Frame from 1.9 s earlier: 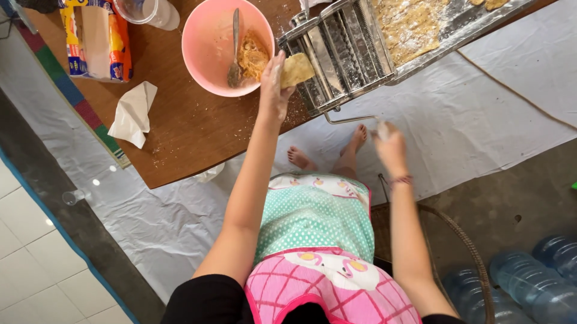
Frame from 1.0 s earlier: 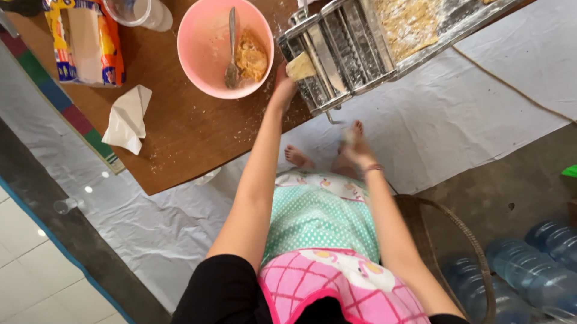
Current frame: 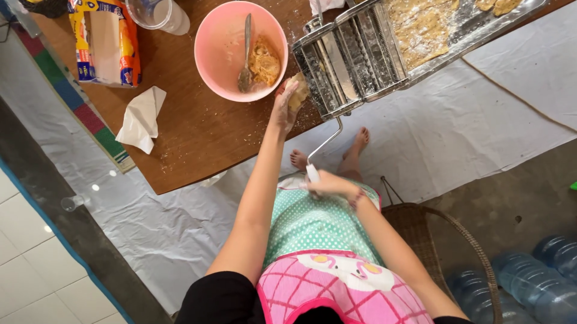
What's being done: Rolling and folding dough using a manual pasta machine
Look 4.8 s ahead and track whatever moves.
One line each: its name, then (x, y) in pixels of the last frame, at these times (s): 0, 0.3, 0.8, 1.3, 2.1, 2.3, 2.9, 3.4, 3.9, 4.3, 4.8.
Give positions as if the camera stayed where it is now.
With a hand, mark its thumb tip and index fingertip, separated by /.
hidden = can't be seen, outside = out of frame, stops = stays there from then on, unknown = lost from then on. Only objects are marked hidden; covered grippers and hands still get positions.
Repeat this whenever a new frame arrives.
large flattened dough piece: (298, 91) (294, 95) (293, 111) (342, 150) (443, 160) (457, 153) (414, 133) (437, 139) (427, 155) (420, 153) (386, 117)
pasta machine crank with white grip: (313, 176) (384, 156) (370, 133) (374, 139) (380, 150) stops
left hand: (298, 81)/(292, 78) (300, 90)/(294, 91) (294, 110)/(288, 106) (346, 160)/(335, 158) (451, 173)/(442, 148) (461, 153)/(452, 164) (398, 105)/(398, 99) (439, 128)/(445, 126) (438, 143)/(431, 157) (431, 143)/(423, 153) (381, 107)/(381, 97)
right hand: (305, 191)/(307, 188) (373, 169)/(374, 165) (361, 137)/(376, 123) (363, 124)/(336, 138) (447, 166)/(439, 165) (466, 136)/(455, 134) (427, 130)/(426, 124) (442, 115)/(440, 114) (430, 111)/(414, 112) (411, 112)/(411, 110) (404, 138)/(399, 135)

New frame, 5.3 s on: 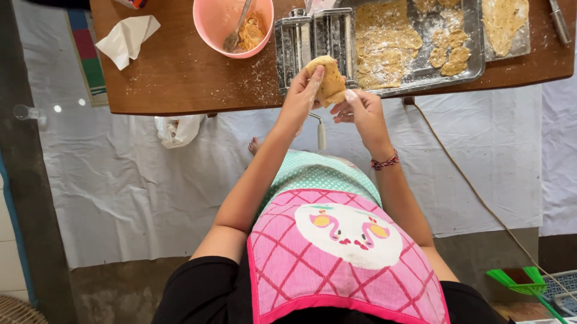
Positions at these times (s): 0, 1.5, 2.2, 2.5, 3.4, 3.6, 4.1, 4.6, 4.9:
large flattened dough piece: (326, 81) (331, 85) (321, 95) (320, 122) (288, 113) (296, 83) (293, 61) stops
pasta machine crank with white grip: (322, 136) (322, 136) (322, 136) (322, 136) (322, 136) (322, 136) (326, 126) (254, 134) (298, 136)
left hand: (322, 69)/(330, 66) (343, 93)/(337, 74) (331, 102)/(328, 82) (328, 129)/(327, 108) (292, 100)/(294, 110) (300, 72)/(303, 81) (297, 47)/(286, 61) (302, 51)/(285, 57) (300, 53)/(284, 52)
right hand: (347, 94)/(335, 104) (342, 102)/(336, 105) (322, 123)/(324, 103) (317, 105)/(315, 101) (306, 92)/(306, 106) (319, 112)/(324, 118) (321, 128)/(322, 130) (252, 136)/(256, 137) (292, 143)/(292, 142)

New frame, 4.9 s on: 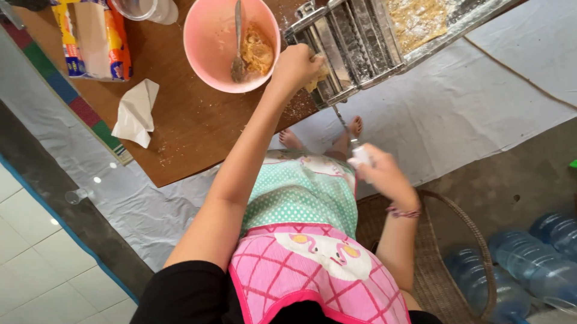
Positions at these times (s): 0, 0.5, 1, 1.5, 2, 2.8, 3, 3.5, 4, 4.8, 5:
large flattened dough piece: (316, 76) (317, 75) (316, 68) (318, 70) (320, 66) (294, 81) (290, 82) (309, 54) (301, 62) (308, 59) (311, 58)
pasta machine crank with white grip: (360, 156) (387, 119) (311, 161) (362, 120) (323, 162) (307, 157) (319, 159) (380, 131) (305, 149) (313, 163) (384, 128)
left hand: (322, 59)/(307, 70) (316, 80)/(311, 78) (307, 65)/(304, 64) (307, 60)/(307, 55) (306, 75)/(305, 70) (286, 62)/(288, 72) (281, 59)/(286, 68) (301, 33)/(309, 34) (293, 62)/(294, 64) (305, 62)/(305, 59) (297, 65)/(297, 70)
right hand: (356, 164)/(355, 164) (378, 117)/(385, 118) (303, 162)/(306, 161) (351, 116)/(354, 118) (310, 169)/(316, 165) (296, 161)/(301, 164) (307, 161)/(312, 162) (372, 127)/(378, 131) (306, 152)/(312, 153) (306, 169)/(309, 171) (371, 132)/(377, 126)

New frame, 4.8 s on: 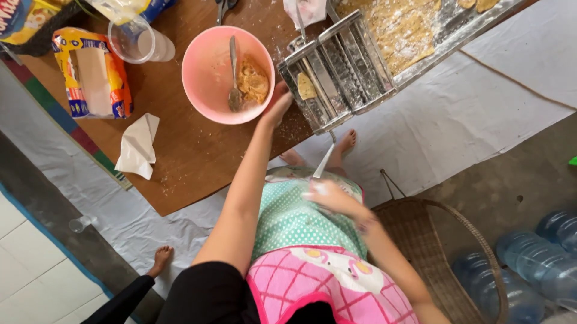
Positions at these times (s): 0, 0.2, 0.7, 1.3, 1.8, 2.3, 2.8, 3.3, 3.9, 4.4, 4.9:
large flattened dough piece: (306, 86) (308, 86) (289, 112) (294, 99) (300, 95) (307, 92) (294, 95) (295, 94) (300, 90) (311, 85) (295, 105)
pasta machine crank with white grip: (316, 187) (384, 150) (308, 177) (391, 150) (353, 143) (305, 180) (320, 189) (380, 136) (334, 185) (359, 144) (361, 176)
left hand: (303, 90)/(303, 87) (295, 94)/(295, 98) (283, 103)/(286, 107) (285, 75)/(295, 89) (294, 71)/(305, 80) (300, 67)/(311, 78) (280, 75)/(295, 84) (281, 81)/(289, 86) (290, 112)/(292, 108) (313, 97)/(307, 82) (293, 98)/(285, 94)
right hand: (310, 195)/(314, 195) (372, 155)/(377, 148) (299, 187)/(302, 186) (377, 151)/(384, 153) (347, 142)/(352, 139) (294, 185)/(307, 186) (313, 196)/(316, 182) (369, 136)/(376, 134) (320, 195)/(325, 183) (354, 142)/(360, 134) (347, 180)/(352, 173)

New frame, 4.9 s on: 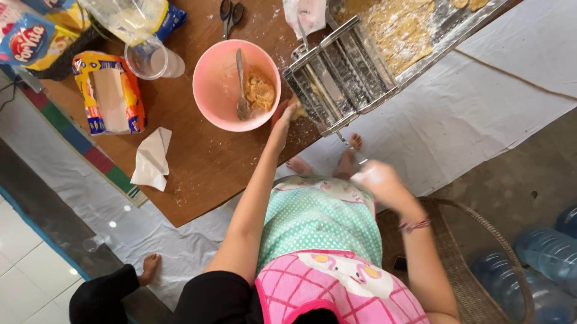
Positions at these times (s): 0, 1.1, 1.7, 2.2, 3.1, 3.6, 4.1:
large flattened dough piece: (298, 110) (395, 166) (476, 84) (435, 38) (433, 31) (445, 26) (434, 32)
pasta machine crank with white grip: (367, 175) (330, 174) stops
left hand: (296, 103)/(288, 100) (400, 172)/(394, 171) (484, 81)/(467, 84) (430, 37)/(420, 43) (420, 38)/(413, 39) (427, 42)/(419, 42) (433, 47)/(430, 45)
right hand: (354, 178)/(358, 172) (411, 153)/(379, 146) (473, 87)/(473, 82) (450, 29)/(448, 22) (448, 21)/(444, 13) (466, 4)/outside (458, 7)/outside

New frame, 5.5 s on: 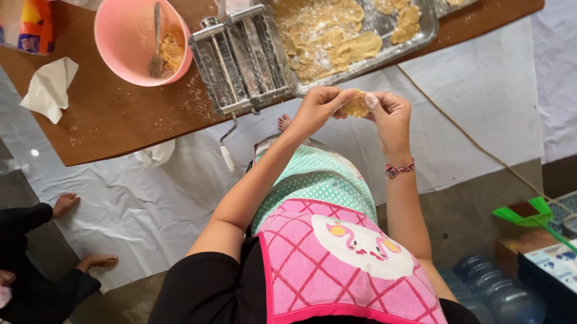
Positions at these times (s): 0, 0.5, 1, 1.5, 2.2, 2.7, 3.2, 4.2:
pasta machine crank with white grip: (228, 158) (228, 158) (228, 158) (228, 158) (258, 160) (250, 146) (291, 146) (295, 139)
small oval dough piece: (355, 104) (350, 129) (281, 129) (204, 70) (210, 68) (240, 74) (244, 78) (212, 84)
left hand: (352, 97)/(353, 101) (338, 117)/(346, 123) (284, 123)/(286, 121) (205, 63)/(202, 73) (207, 64)/(205, 67) (225, 68)/(237, 73) (232, 79)/(237, 78) (199, 70)/(214, 80)
right hand: (363, 97)/(363, 98) (349, 137)/(348, 134) (283, 129)/(287, 127) (224, 151)/(244, 146) (249, 165)/(249, 166) (244, 146)/(268, 137) (284, 141)/(289, 148) (281, 142)/(289, 143)

